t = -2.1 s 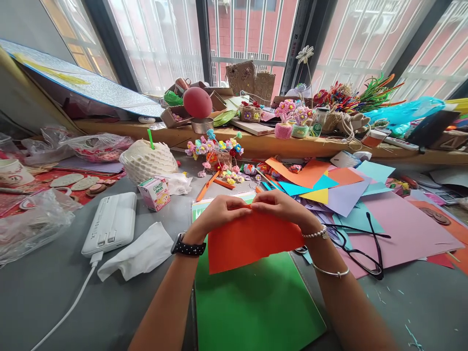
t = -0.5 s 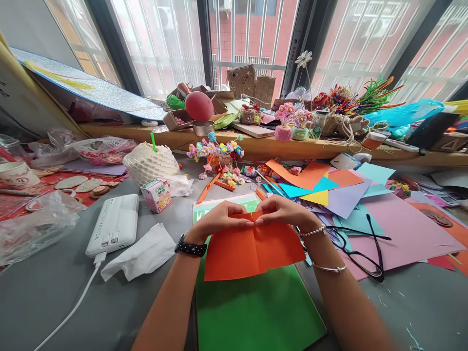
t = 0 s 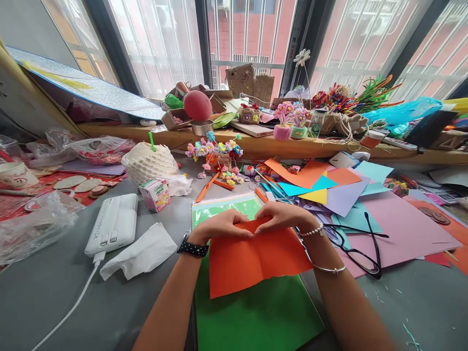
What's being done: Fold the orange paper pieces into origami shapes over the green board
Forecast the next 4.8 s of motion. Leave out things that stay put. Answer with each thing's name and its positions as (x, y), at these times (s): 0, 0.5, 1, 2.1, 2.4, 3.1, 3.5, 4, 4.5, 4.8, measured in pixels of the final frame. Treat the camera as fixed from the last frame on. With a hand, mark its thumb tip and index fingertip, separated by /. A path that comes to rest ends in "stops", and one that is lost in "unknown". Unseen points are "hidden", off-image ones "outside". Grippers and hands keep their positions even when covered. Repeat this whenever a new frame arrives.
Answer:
orange paper sheet: (258, 254) (256, 254) (256, 254) (255, 252) (255, 251) (251, 193) (257, 209) (255, 207) (252, 210) (248, 205)
left hand: (256, 236)/(240, 236) (255, 232)/(240, 239) (254, 231)/(238, 238) (253, 229)/(234, 232) (253, 228)/(239, 233) (244, 199)/(246, 201) (235, 196)/(242, 191) (238, 193)/(240, 184) (242, 196)/(244, 196) (237, 193)/(238, 193)
right hand: (257, 235)/(272, 229) (257, 231)/(269, 234) (256, 230)/(265, 235) (257, 228)/(259, 234) (257, 228)/(262, 232) (261, 188)/(257, 185) (269, 189)/(262, 187) (258, 194)/(256, 196) (255, 194)/(252, 198) (271, 188)/(269, 190)

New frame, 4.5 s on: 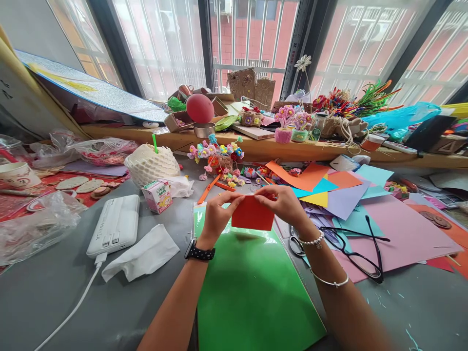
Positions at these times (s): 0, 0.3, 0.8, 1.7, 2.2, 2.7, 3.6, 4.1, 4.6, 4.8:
orange paper sheet: (253, 213) (249, 207) (252, 212) (256, 206) (265, 208) (260, 213) (257, 213) (253, 207) (255, 209) (263, 203)
left hand: (243, 198)/(245, 198) (238, 195)/(239, 195) (243, 198)/(244, 198) (240, 196)/(241, 196) (235, 193)/(237, 192) (249, 204)/(251, 202) (246, 201)/(247, 201) (239, 196)/(240, 198) (242, 200)/(244, 199) (236, 196)/(238, 195)
right hand: (256, 197)/(253, 200) (272, 190)/(270, 193) (252, 198)/(248, 201) (270, 191)/(267, 191) (261, 195)/(261, 197) (252, 202)/(253, 203) (252, 201)/(251, 203) (271, 189)/(268, 190) (254, 198)/(251, 200) (260, 193)/(258, 196)

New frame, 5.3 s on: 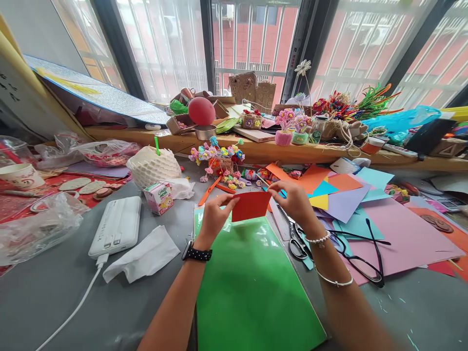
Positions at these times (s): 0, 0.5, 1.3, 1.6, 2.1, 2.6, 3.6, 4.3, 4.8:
orange paper sheet: (251, 206) (242, 216) (246, 202) (249, 192) (254, 197) (257, 201) (264, 199) (268, 209) (271, 213)
left hand: (238, 199)/(238, 200) (235, 198)/(236, 199) (245, 202)/(246, 194) (252, 203)/(250, 190) (261, 204)/(254, 194) (264, 209)/(258, 191) (249, 204)/(258, 203) (258, 195)/(257, 197) (258, 195)/(258, 200)
right hand: (270, 190)/(267, 192) (238, 237)/(232, 197) (239, 218)/(240, 186) (247, 211)/(247, 180) (250, 214)/(250, 180) (257, 215)/(254, 181) (278, 188)/(270, 187) (269, 197)/(266, 199) (269, 195)/(265, 198)

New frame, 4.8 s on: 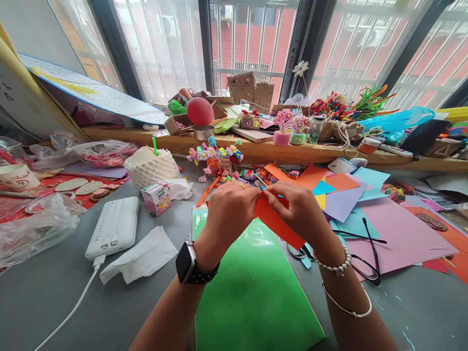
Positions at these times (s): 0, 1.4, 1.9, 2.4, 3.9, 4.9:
orange paper sheet: (269, 214) (266, 202) (268, 205) (268, 204) (267, 253) (279, 207)
left hand: (256, 195)/(256, 200) (260, 192)/(258, 200) (261, 191)/(260, 195) (261, 190)/(261, 193) (270, 214)/(271, 216) (271, 186)/(270, 189)
right hand: (267, 195)/(263, 198) (269, 190)/(264, 194) (271, 190)/(263, 192) (271, 189)/(262, 190) (279, 218)/(276, 226) (280, 188)/(273, 189)

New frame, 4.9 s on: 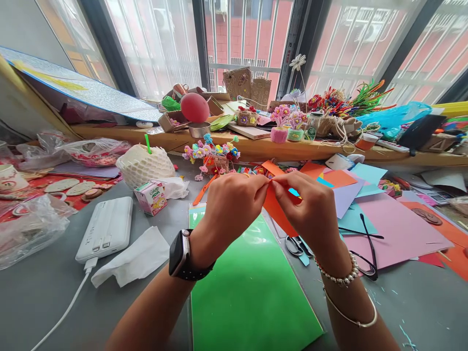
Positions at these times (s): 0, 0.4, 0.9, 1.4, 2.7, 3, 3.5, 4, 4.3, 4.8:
orange paper sheet: (276, 206) (276, 207) (277, 212) (262, 229) (273, 270) (276, 276) (280, 279) (266, 267) (268, 273) (272, 273)
left hand: (267, 184)/(267, 187) (268, 186)/(269, 187) (268, 189)/(271, 190) (261, 203)/(266, 207) (276, 211)/(271, 219) (280, 222)/(272, 231) (278, 217)/(272, 220) (260, 245)/(236, 239) (258, 238)/(234, 234) (259, 234)/(236, 231)
right hand: (277, 186)/(270, 187) (280, 186)/(271, 187) (279, 188)/(272, 189) (271, 208)/(267, 208) (285, 217)/(284, 223) (287, 223)/(290, 230) (290, 216)/(287, 221) (288, 241)/(290, 238) (296, 240)/(305, 237) (295, 228)/(304, 231)

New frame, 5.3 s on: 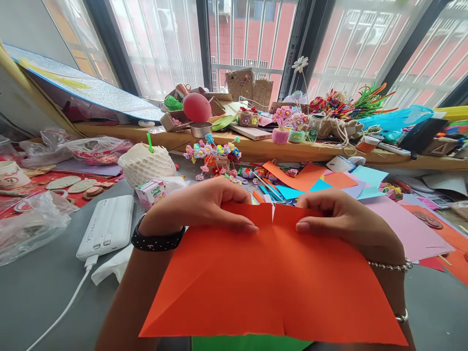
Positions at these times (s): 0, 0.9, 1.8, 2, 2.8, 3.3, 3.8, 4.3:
orange paper sheet: (275, 273) (263, 220) (271, 163) (270, 165) (274, 163) (278, 162) (279, 163) (275, 167)
left hand: (262, 231)/(237, 228) (247, 200)/(234, 202) (240, 168)/(241, 160) (241, 167)/(239, 162) (242, 159)/(239, 156) (244, 160)/(242, 157) (246, 161)/(242, 157) (249, 164)/(244, 161)
right hand: (297, 225)/(303, 229) (307, 184)/(295, 174) (308, 167)/(310, 160) (309, 167)/(307, 159) (314, 165)/(310, 160) (321, 163)/(321, 159) (318, 164)/(316, 160) (309, 169)/(306, 167)

